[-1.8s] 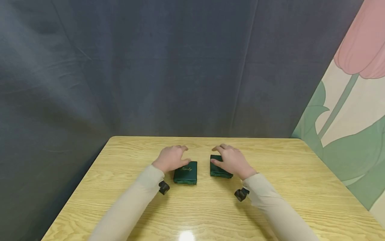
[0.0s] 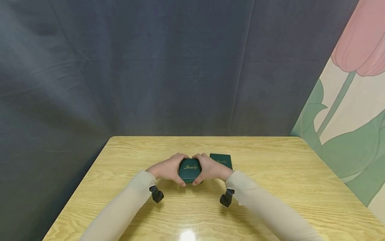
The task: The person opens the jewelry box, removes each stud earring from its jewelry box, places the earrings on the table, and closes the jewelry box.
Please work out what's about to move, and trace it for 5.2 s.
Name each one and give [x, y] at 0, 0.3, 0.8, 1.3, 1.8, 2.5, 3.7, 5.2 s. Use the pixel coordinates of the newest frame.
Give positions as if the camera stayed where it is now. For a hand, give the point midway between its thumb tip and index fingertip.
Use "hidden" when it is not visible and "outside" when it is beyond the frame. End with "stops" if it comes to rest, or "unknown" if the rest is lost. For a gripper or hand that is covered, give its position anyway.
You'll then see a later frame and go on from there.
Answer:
green jewelry box lid with gold lettering: [190, 169] [198, 174] [205, 189] [203, 191] [203, 192] [203, 192] [204, 194] [205, 189]
green jewelry box base with black insert: [190, 175] [198, 181] [205, 195] stops
left hand: [193, 172] [200, 177] [207, 192] [207, 195] [204, 195] [198, 196] stops
right hand: [196, 170] [204, 176] [210, 191] [209, 194] [209, 194] [208, 194] [199, 199] [200, 194]

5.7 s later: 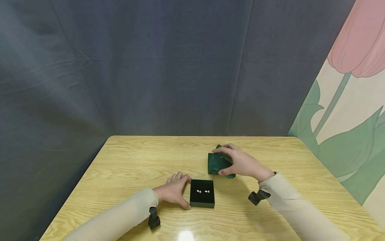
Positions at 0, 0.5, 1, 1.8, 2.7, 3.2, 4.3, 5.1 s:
green jewelry box lid with gold lettering: [224, 161] [247, 178] [249, 180] [250, 181] [253, 178] stops
right hand: [220, 163] [244, 176] [245, 180] [246, 181] [217, 174] [209, 189] [210, 192] [210, 192]

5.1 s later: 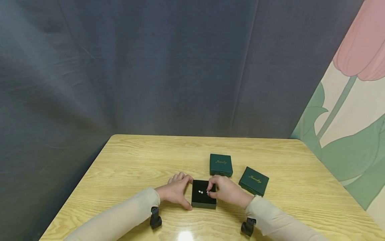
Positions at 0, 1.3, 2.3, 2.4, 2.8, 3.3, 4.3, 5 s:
small silver stud earring: [208, 192] [212, 186] [226, 187] [226, 189] [224, 192] stops
right hand: [212, 193] [215, 186] [231, 187] [230, 189] [230, 191] stops

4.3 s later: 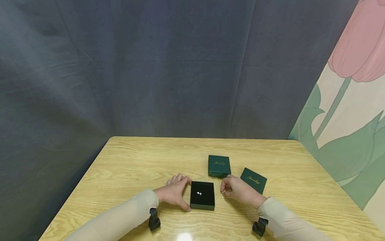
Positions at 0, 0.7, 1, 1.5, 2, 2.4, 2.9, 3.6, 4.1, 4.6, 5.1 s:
small silver stud earring: [199, 193] [199, 193] [199, 193] [199, 193] [199, 193] [199, 193] [199, 194] [199, 194] [199, 194] [200, 190] [214, 174]
right hand: [227, 193] [227, 194] [227, 193] [212, 178] [204, 189] [202, 194] [203, 194] [203, 194] [202, 194] [204, 190] [220, 176]

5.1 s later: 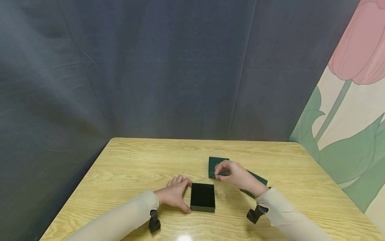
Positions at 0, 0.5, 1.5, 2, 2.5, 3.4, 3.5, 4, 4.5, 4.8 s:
small silver stud earring: [215, 175] [226, 180] [221, 192] stops
right hand: [220, 178] [230, 181] [227, 190] [227, 192] stops

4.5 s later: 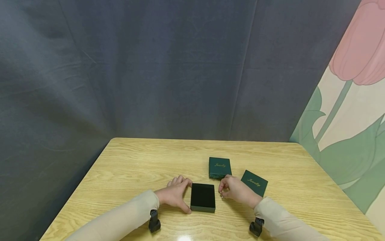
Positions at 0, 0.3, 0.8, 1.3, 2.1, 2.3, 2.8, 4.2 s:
green jewelry box lid with gold lettering: [254, 183] [254, 183] [254, 183] [254, 183] [254, 183] [252, 185] [252, 185] [214, 176]
right hand: [226, 195] [226, 195] [225, 195] [226, 190] [246, 169] [248, 178] [249, 182] [212, 175]

